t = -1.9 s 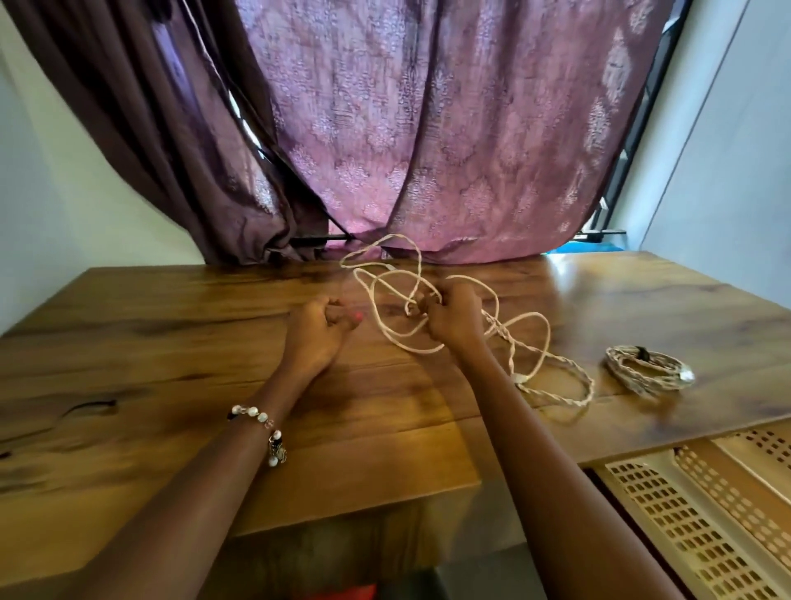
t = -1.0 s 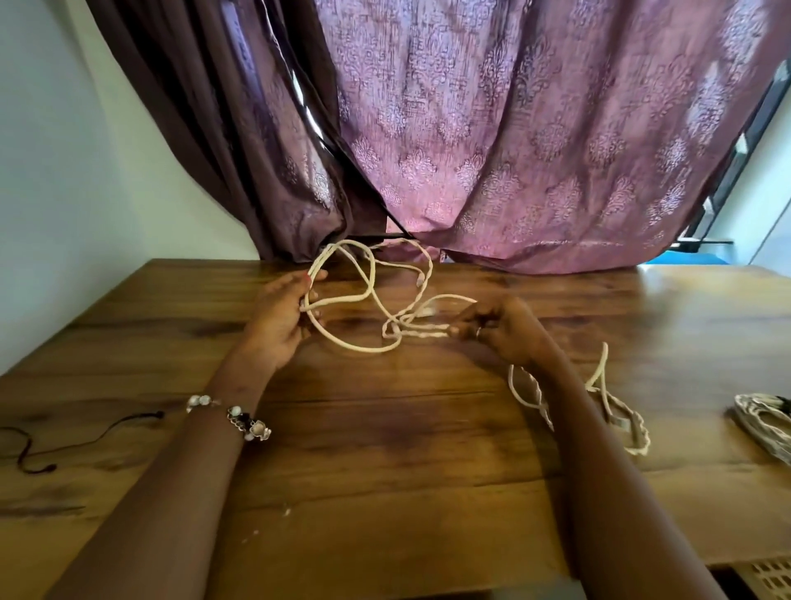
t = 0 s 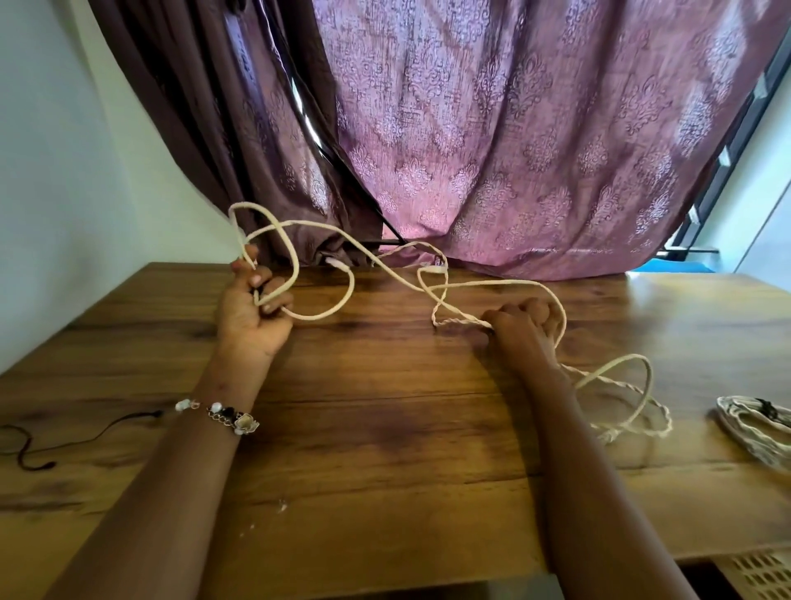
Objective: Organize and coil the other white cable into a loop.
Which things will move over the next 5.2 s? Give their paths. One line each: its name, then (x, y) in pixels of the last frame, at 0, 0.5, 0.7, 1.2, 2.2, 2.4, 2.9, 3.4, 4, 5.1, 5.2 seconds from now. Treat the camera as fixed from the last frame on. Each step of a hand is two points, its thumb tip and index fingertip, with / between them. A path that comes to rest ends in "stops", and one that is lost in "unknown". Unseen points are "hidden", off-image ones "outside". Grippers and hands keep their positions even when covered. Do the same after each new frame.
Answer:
smooth white cable: (377, 262) (362, 280) (368, 271) (377, 267) (413, 244) (429, 182) (428, 147) (351, 310) (381, 313) (352, 280) (360, 288)
twisted white cable: (587, 376) (578, 372) (581, 366) (585, 348) (532, 339) (553, 348) stops
left hand: (257, 255)/(258, 249) (276, 275)/(290, 267) (261, 268)/(262, 258) (283, 266)/(287, 260) (339, 298)/(353, 290) (348, 299)/(344, 273) (312, 276)/(314, 269) (257, 282)/(283, 285) (322, 296)/(316, 277) (329, 285)/(307, 266) (332, 282)/(313, 268)
right hand: (471, 333)/(478, 324) (443, 366)/(433, 354) (471, 351)/(464, 350) (525, 304)/(509, 291) (520, 290)/(522, 282) (533, 235)/(546, 223) (509, 207)/(517, 199) (383, 333)/(375, 326) (453, 257)/(462, 246) (362, 316)/(364, 295) (381, 309)/(378, 299)

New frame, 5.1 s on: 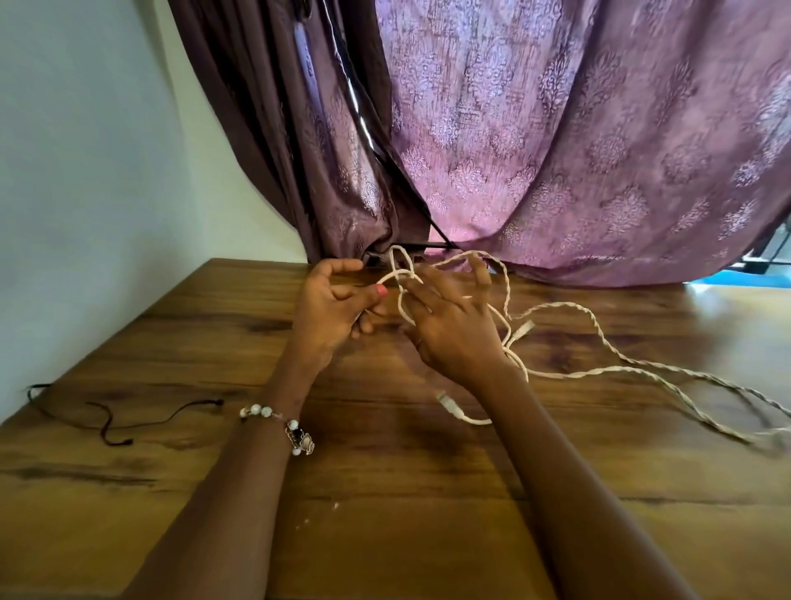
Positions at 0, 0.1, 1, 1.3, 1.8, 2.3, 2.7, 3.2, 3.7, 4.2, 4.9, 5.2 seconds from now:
smooth white cable: (405, 282) (412, 290) (423, 294) (409, 308) (420, 314) (425, 341) (428, 329) (400, 270) (409, 267) (383, 340) (415, 317) (415, 320)
left hand: (383, 286)/(361, 266) (387, 283)/(367, 268) (347, 250)/(374, 253) (315, 250)/(344, 231) (305, 244)/(326, 227) (401, 308)/(420, 329) (382, 281)/(405, 305) (307, 244)/(327, 256) (319, 248)/(338, 263) (369, 276)/(377, 285) (381, 278)/(392, 311) (369, 273)/(384, 319)
right hand: (413, 318)/(415, 297) (432, 312)/(429, 302) (471, 334)/(459, 324) (408, 335)/(423, 315) (421, 346)/(416, 354) (436, 289)/(437, 290) (451, 308)/(452, 295) (447, 318)/(440, 290) (464, 322)/(464, 315) (400, 336)/(393, 330) (415, 329)/(432, 300) (431, 330)/(421, 321)

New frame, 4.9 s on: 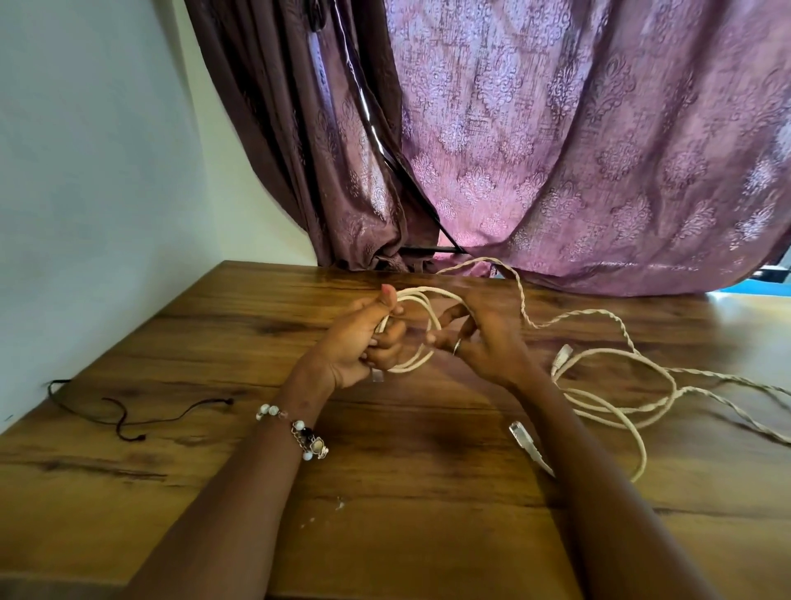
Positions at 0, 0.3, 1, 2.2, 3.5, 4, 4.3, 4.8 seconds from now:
smooth white cable: (423, 322) (423, 325) (387, 287) (430, 349) (399, 319) (427, 361) (414, 333) (372, 317)
left hand: (389, 283)/(400, 316) (378, 278)/(392, 323) (298, 267)/(308, 283) (417, 292)/(420, 325) (409, 289)/(416, 315) (428, 305)/(418, 343) (388, 279)/(391, 311) (336, 261)/(353, 294)
right hand: (422, 334)/(439, 305) (438, 335)/(428, 326) (440, 343)/(433, 319) (436, 308)/(424, 311) (390, 348)/(405, 341) (441, 316)/(449, 313) (440, 338)/(443, 317) (401, 370)/(402, 364)

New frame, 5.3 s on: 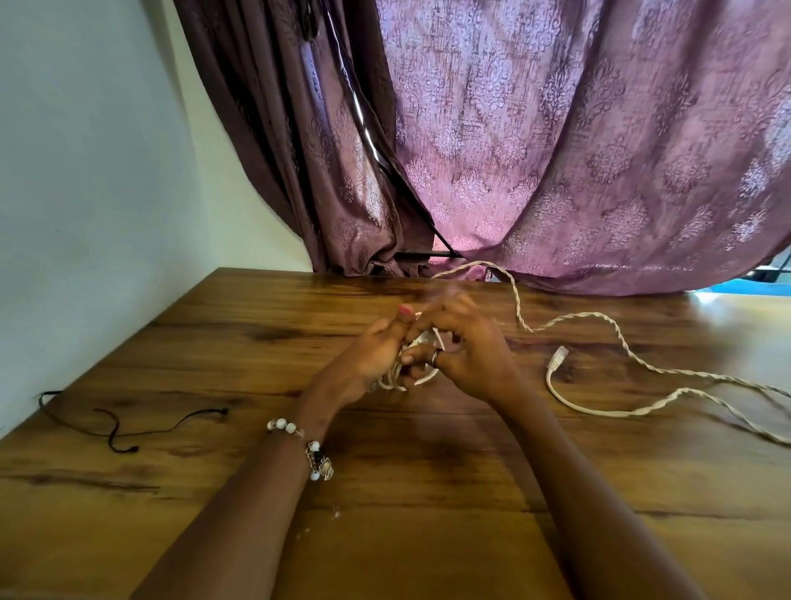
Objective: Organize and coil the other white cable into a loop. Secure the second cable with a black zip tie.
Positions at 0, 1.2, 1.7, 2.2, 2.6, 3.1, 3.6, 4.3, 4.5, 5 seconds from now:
smooth white cable: (410, 356) (424, 357) (428, 366) (422, 369) (427, 370) (413, 366) (368, 380) (378, 381) (387, 363) (417, 358)
long black zip tie: (154, 432) (154, 432) (154, 432) (154, 432) (154, 432) (154, 432) (154, 432) (206, 364) (255, 408) (348, 354)
left hand: (411, 299)/(423, 352) (417, 324)/(427, 316) (417, 318)/(427, 313) (417, 298)/(422, 293) (427, 310)/(432, 306) (400, 309)/(403, 298) (209, 393)/(218, 378) (211, 284)/(208, 267) (300, 275)/(302, 263) (382, 330)/(391, 328)
right hand: (403, 354)/(410, 336) (437, 332)/(427, 302) (442, 338)/(425, 312) (433, 306)/(418, 313) (437, 317)/(430, 330) (424, 308)/(424, 324) (379, 319)/(380, 339) (390, 319)/(388, 338) (403, 306)/(395, 323) (426, 304)/(407, 311)

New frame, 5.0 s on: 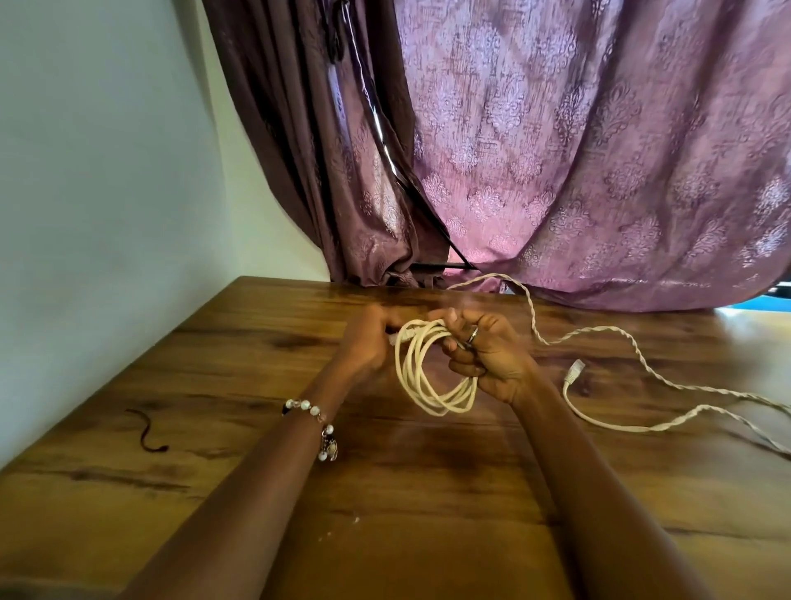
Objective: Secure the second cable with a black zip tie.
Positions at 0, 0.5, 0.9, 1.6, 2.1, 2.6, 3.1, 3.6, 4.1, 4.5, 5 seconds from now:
smooth white cable: (435, 367) (438, 369) (437, 365) (452, 346) (437, 346) (438, 350) (455, 351) (452, 353) (452, 364) stops
long black zip tie: (372, 363) (429, 330) (432, 353) (365, 379) (430, 347) (419, 335) (409, 323) (398, 311) (438, 365) stops
left hand: (400, 339)/(409, 338) (421, 354)/(423, 317) (419, 363)/(420, 330) (410, 325)/(409, 319) (435, 337)/(408, 332) (435, 327)/(408, 330) (423, 330)/(437, 320) (345, 273)/(356, 274) (438, 321)/(438, 329) (442, 324)/(445, 327) (444, 321)/(447, 327)
right hand: (445, 316)/(426, 322) (449, 321)/(445, 322) (448, 317)/(436, 316) (473, 305)/(462, 304) (461, 301)/(437, 309) (456, 305)/(451, 335) (479, 301)/(474, 305) (473, 302)/(462, 303) (461, 310)/(447, 307) (458, 319)/(446, 310) (456, 315)/(445, 315)

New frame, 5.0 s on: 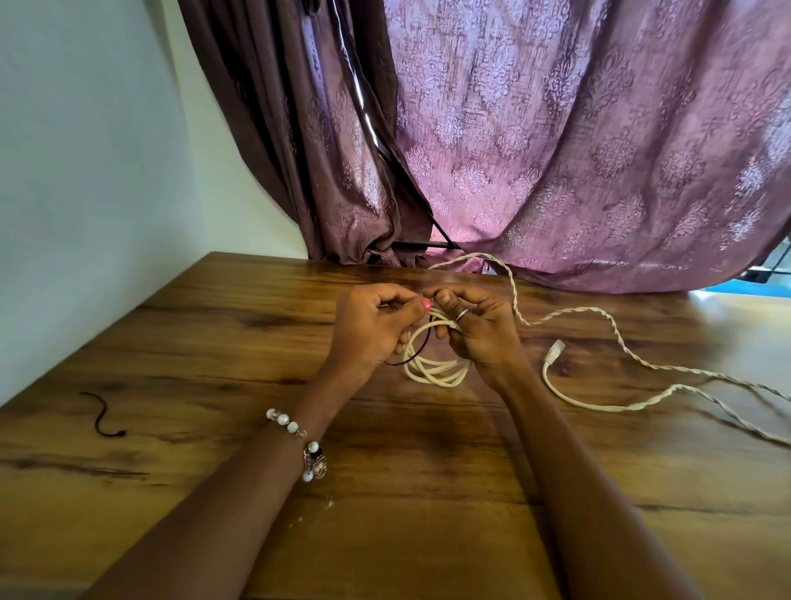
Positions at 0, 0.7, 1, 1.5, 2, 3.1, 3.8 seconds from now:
long black zip tie: (420, 349) (418, 348) (417, 348) (416, 347) (417, 349) (418, 348) (440, 351)
left hand: (424, 299)/(427, 306) (424, 296)/(426, 301) (424, 296)/(424, 298) (424, 296)/(426, 297) (426, 295)/(426, 299) (429, 297)/(424, 305) (438, 308)/(435, 280)

